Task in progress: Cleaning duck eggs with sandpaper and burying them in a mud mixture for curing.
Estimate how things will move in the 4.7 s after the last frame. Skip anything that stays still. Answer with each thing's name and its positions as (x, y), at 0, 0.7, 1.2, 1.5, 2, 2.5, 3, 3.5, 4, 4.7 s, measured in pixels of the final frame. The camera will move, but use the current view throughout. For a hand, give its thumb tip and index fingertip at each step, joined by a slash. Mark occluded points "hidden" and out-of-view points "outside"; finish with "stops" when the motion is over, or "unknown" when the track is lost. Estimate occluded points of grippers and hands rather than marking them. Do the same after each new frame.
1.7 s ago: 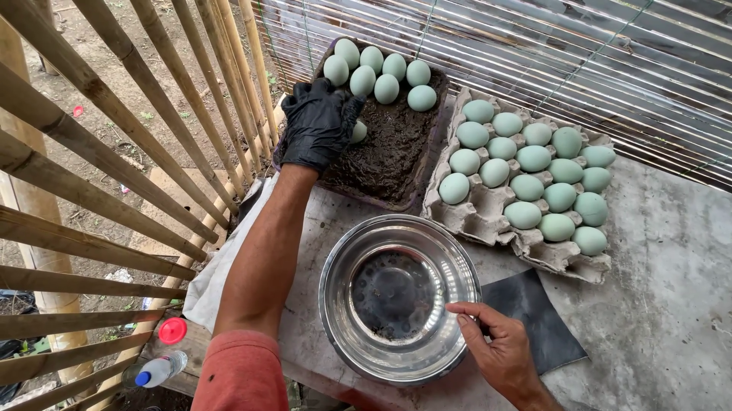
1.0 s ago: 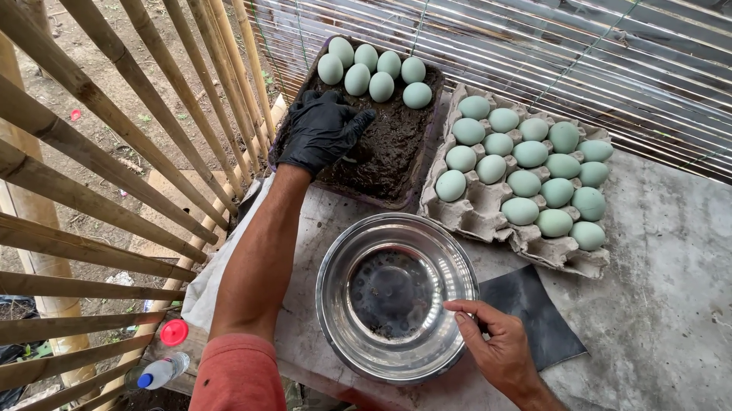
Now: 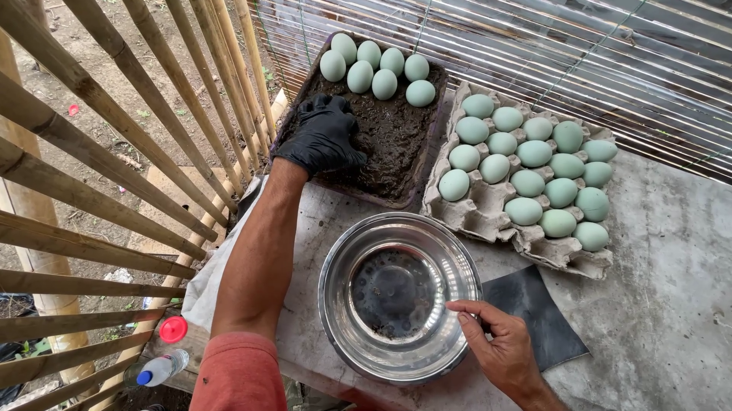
pale green duck egg: (343, 135) (347, 117) stops
left hand: (371, 160)/(347, 141) (351, 98)/(331, 75) (348, 94)/(351, 94) (353, 91)/(353, 103) (339, 52)/(338, 47) (336, 40)/(334, 37) (159, 15)/outside (103, 33)/outside (110, 30)/outside (134, 35)/outside

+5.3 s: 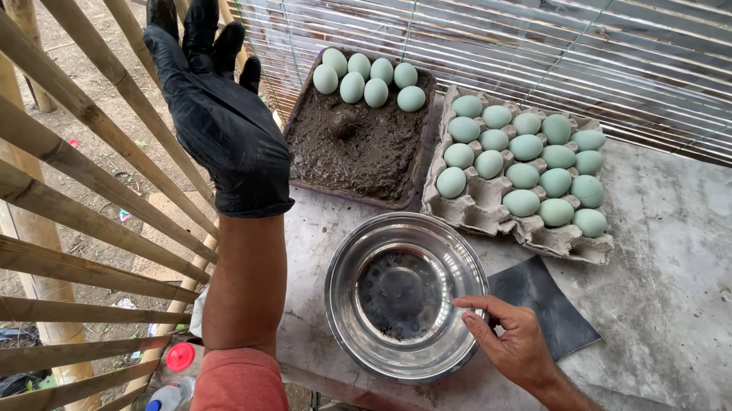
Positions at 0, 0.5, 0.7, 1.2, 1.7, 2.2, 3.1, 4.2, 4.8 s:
left hand: (148, 48)/outside (154, 49)/(164, 2) (154, 48)/outside (146, 49)/outside (140, 53)/(152, 1) (142, 56)/(153, 0) (357, 124)/(353, 111) (346, 133)/(329, 124) (345, 136)/(330, 115)

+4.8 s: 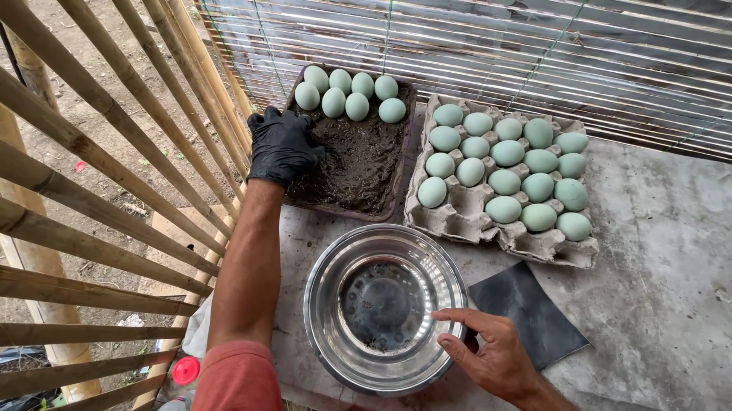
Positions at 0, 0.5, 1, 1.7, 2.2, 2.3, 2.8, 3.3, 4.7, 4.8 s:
pale green duck egg: (317, 139) (314, 136) (330, 133) (333, 143) (340, 147) (343, 148) (346, 152) (342, 151) (331, 144) (330, 144)
left hand: (326, 150)/(311, 130) (321, 134)/(307, 135) (344, 128)/(338, 118) (338, 118)/(336, 134) (355, 143)/(349, 133) (359, 149)/(342, 149) (352, 168)/(358, 157) (351, 155)/(346, 133) (337, 114)/(331, 136) (340, 127)/(330, 140)

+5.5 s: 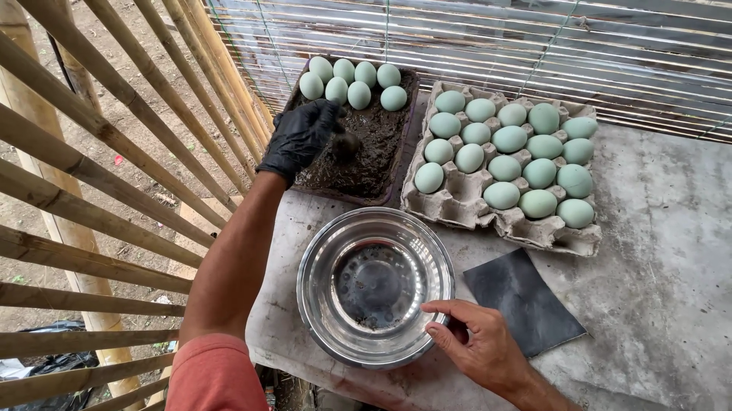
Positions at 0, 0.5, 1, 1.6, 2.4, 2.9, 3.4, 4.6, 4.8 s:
pale green duck egg: (342, 146) (347, 145) (339, 129) (321, 119) (331, 129) (339, 133) (338, 139) (351, 130) (347, 125)
left hand: (336, 99)/(347, 115) (352, 138)/(334, 146) (343, 130)/(331, 138) (333, 110)/(324, 99) (344, 133)/(323, 133) (355, 140)/(347, 117) (329, 139)/(326, 123) (365, 144)/(352, 128) (362, 140)/(346, 131)

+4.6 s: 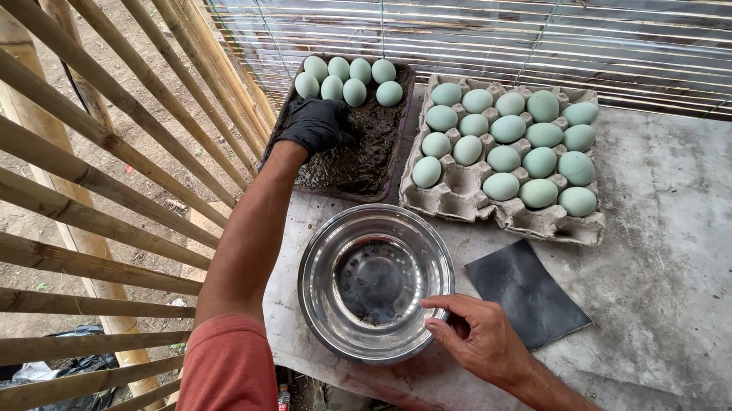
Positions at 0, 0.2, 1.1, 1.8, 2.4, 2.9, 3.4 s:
pale green duck egg: (345, 128) (342, 122) (298, 132) (362, 267) (361, 252) (366, 252) (359, 250)
left hand: (361, 141)/(347, 125) (357, 137)/(342, 129) (316, 134)/(301, 137) (364, 263)/(356, 256) (386, 252)/(381, 239) (375, 260)/(377, 234) (325, 236)/(318, 215)
right hand: (427, 323)/(420, 306) (426, 323)/(420, 306) (425, 326)/(418, 307) (425, 331)/(418, 313) (426, 330)/(421, 313) (426, 331)/(421, 315) (423, 334)/(420, 322)

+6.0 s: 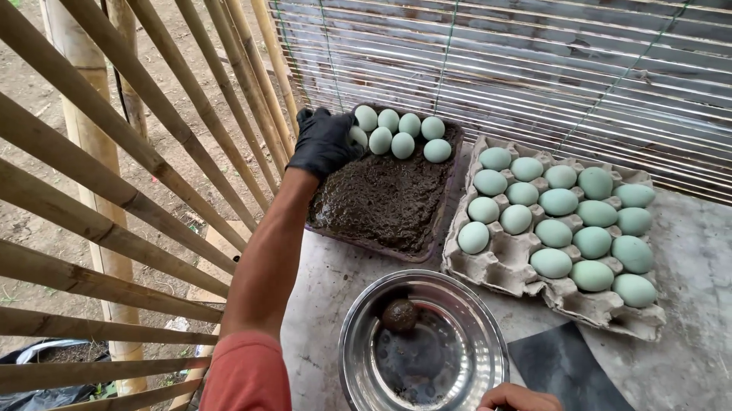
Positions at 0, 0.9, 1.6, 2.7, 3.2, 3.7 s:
pale green duck egg: (355, 139) (377, 201) (383, 198) (383, 193) stops
left hand: (360, 150)/(355, 133) (374, 202)/(377, 183) (395, 196)/(384, 187) (381, 197)/(398, 179) (388, 194)/(387, 177) (387, 198)/(401, 177)

